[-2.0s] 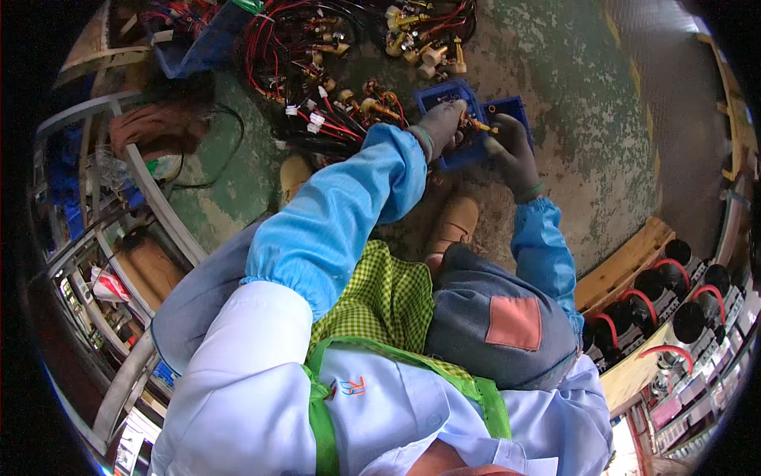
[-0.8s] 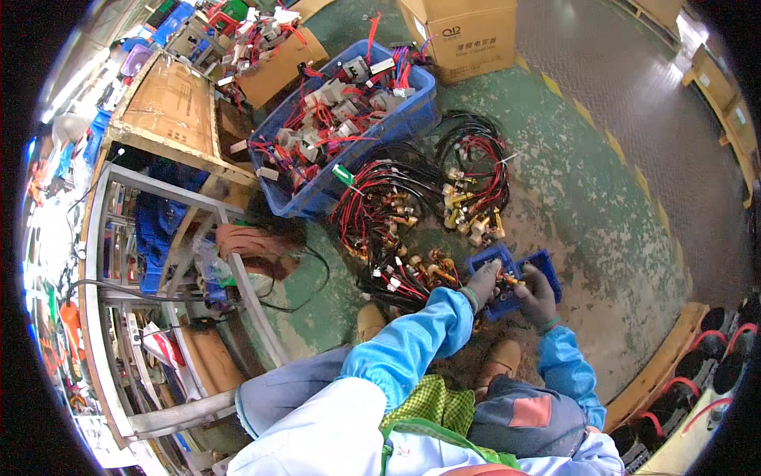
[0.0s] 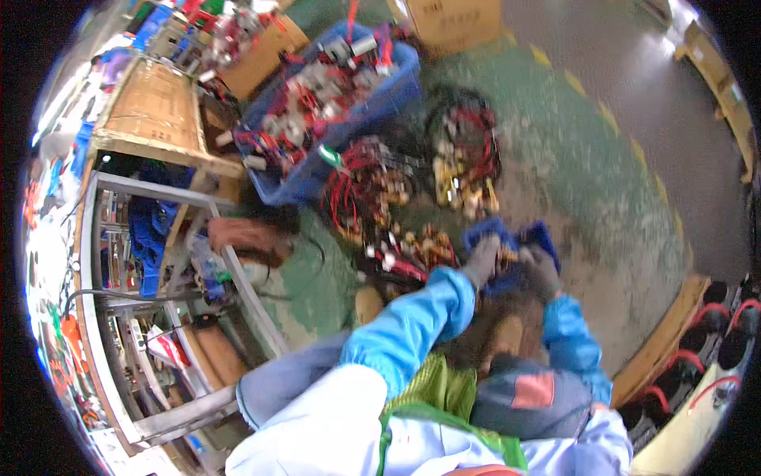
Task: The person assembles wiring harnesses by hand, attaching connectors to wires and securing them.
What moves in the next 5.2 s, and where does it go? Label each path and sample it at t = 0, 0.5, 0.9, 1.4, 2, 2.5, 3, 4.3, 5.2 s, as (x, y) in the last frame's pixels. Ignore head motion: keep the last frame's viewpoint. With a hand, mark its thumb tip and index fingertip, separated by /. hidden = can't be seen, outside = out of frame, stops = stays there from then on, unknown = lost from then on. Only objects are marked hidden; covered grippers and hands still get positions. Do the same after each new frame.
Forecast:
bundle of red and black wire harnesses: (410, 255) (410, 255) (410, 255) (410, 255) (410, 255) (424, 288) (429, 284) (420, 258) (420, 258)
brass connector with cream cap: (507, 255) (510, 252) (511, 252) (461, 253) hidden hidden hidden hidden hidden
brass connector with cream cap: hidden hidden hidden hidden hidden hidden (456, 254) (519, 243) (516, 242)
left hand: (493, 237)/(497, 249) (498, 233)/(501, 244) (500, 234)/(504, 242) (453, 233)/(457, 246) (419, 351)/(407, 342) (435, 263)/(439, 254) (442, 240)/(437, 226) (524, 247)/(512, 239) (522, 250)/(512, 240)
right hand: (523, 252)/(521, 255) (538, 255)/(537, 235) (539, 250)/(540, 230) (521, 288)/(519, 286) (501, 300)/(506, 301) (462, 275)/(457, 259) (473, 275)/(473, 265) (557, 249)/(556, 223) (536, 244)/(536, 237)

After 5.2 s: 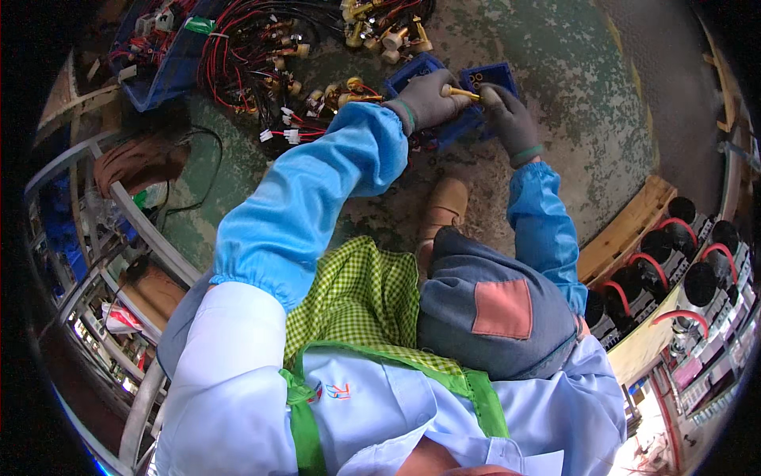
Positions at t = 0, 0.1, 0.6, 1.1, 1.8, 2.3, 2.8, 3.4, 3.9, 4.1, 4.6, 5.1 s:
brass connector with cream cap: (458, 92) (449, 91) (385, 96) (420, 104) (428, 110) (432, 113) (432, 113) (429, 112) stops
left hand: (466, 101)/(452, 89) (459, 101)/(445, 86) (381, 88)/(379, 81) (423, 93)/(425, 78) (429, 92)/(430, 81) (437, 94)/(434, 87) (434, 96)/(432, 88) (432, 93)/(428, 85) (430, 85)/(430, 82) (430, 87)/(435, 88) (438, 88)/(437, 84) (438, 91)/(434, 81)
right hand: (486, 96)/(485, 87) (472, 94)/(464, 93) (449, 172)/(450, 166) (474, 81)/(459, 77) (480, 88)/(469, 75) (471, 91)/(471, 79) (471, 94)/(471, 77) (457, 99)/(462, 83) (451, 101)/(454, 84) (446, 105)/(445, 87) (447, 104)/(445, 95) (448, 94)/(439, 95)

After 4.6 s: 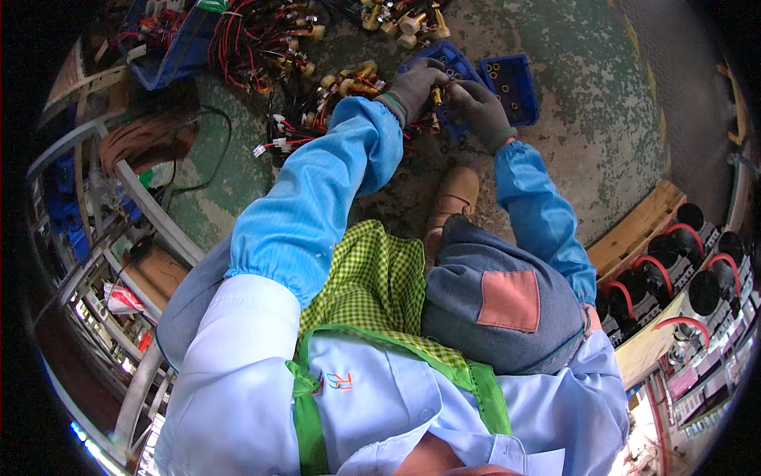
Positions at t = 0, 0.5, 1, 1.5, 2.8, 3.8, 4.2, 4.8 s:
bundle of red and black wire harnesses: (329, 104) (329, 104) (329, 104) (329, 104) (360, 149) (390, 138) stops
brass connector with cream cap: (436, 94) (434, 94) (401, 94) hidden hidden hidden hidden hidden
brass connector with cream cap: hidden hidden hidden hidden (365, 84) (424, 89) (426, 84) (434, 80)
left hand: (445, 74)/(445, 69) (446, 76)/(442, 67) (418, 71)/(419, 69) (365, 227)/(392, 206) (356, 111)/(349, 89) (432, 109)/(420, 78) (435, 92)/(430, 76) (448, 89)/(443, 77)
right hand: (454, 90)/(453, 81) (456, 80)/(446, 81) (454, 81)/(453, 76) (403, 144)/(383, 128) (384, 112)/(366, 90) (440, 99)/(447, 83) (453, 90)/(446, 84) (467, 89)/(465, 73)

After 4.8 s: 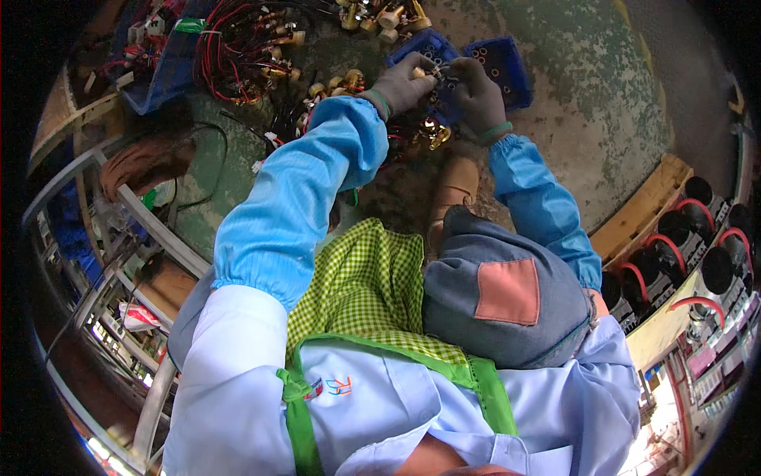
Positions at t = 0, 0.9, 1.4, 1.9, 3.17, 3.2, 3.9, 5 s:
brass connector with cream cap: (424, 74) (417, 78) (411, 79) (416, 79) (396, 89) (400, 88) (402, 89) (418, 82)
left hand: (439, 81)/(433, 70) (427, 78)/(423, 63) (411, 70)/(407, 67) (414, 68)/(410, 66) (382, 73)/(385, 77) (383, 72)/(387, 76) (386, 73)/(387, 77) (427, 79)/(424, 71)
right hand: (458, 80)/(455, 64) (455, 82)/(460, 65) (453, 90)/(446, 75) (459, 98)/(449, 62) (468, 64)/(463, 49) (467, 69)/(460, 54) (453, 84)/(432, 73) (440, 96)/(432, 86)

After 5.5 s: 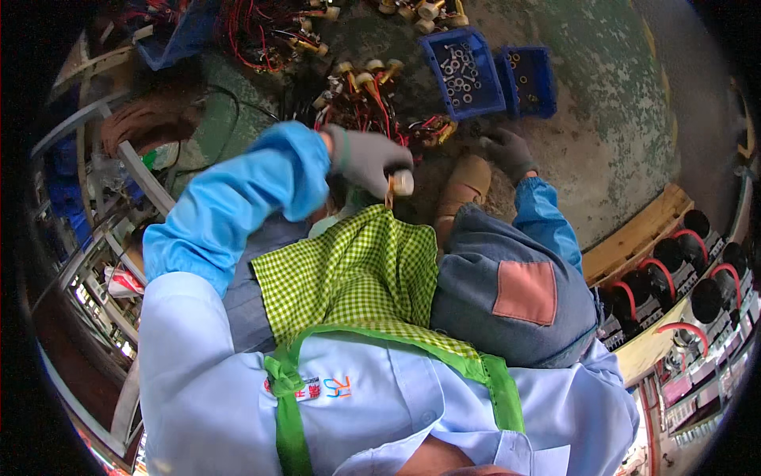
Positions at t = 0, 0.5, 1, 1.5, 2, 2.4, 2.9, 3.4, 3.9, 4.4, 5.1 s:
bundle of red and black wire harnesses: (371, 109) (371, 109) (380, 134) (359, 139) (372, 156) (387, 165) (429, 125) stops
brass connector with cream cap: hidden hidden hidden hidden hidden hidden (445, 115) (410, 76) (436, 76) (459, 73) (456, 71)
small blue bin of silver nuts and washers: (463, 73) (460, 71) (465, 58) (477, 58) stops
left hand: (388, 197)/(407, 172) (404, 143)/(408, 129) (400, 95)/(384, 78) (411, 234)/(424, 210) (398, 149)/(405, 134) (398, 136)/(393, 127) (391, 98)/(393, 75) (413, 115)/(425, 84) (438, 80)/(436, 67) (461, 83)/(466, 58) (464, 74)/(465, 53)
right hand: (482, 141)/(484, 132) (469, 116)/(466, 102) (460, 102)/(454, 77) (433, 213)/(412, 179) (428, 174)/(423, 154) (425, 172)/(428, 154) (437, 132)/(445, 103) (476, 71)/(463, 52) (464, 77)/(453, 72) (466, 78)/(468, 69) (503, 74)/(509, 52)

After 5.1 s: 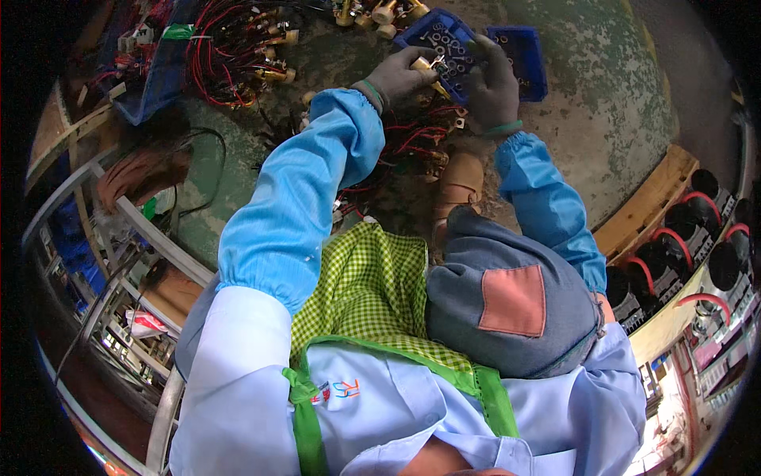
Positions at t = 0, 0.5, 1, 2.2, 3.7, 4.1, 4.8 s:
bundle of red and black wire harnesses: (402, 137) (402, 137) (402, 137) (402, 137) (382, 174) (377, 167) (362, 136)
brass connector with cream cap: (428, 71) (431, 73) (431, 70) (390, 96) hidden hidden hidden
left hand: (437, 73)/(435, 51) (437, 74)/(439, 56) (438, 60)/(445, 53) (375, 82)/(404, 88) (386, 152)/(406, 130) (357, 143)/(375, 135) (338, 127)/(376, 112)
right hand: (476, 66)/(478, 42) (460, 68)/(462, 46) (469, 69)/(465, 50) (448, 95)/(440, 86) (409, 174)/(421, 169) (428, 200)/(421, 163) (406, 188)/(402, 158)

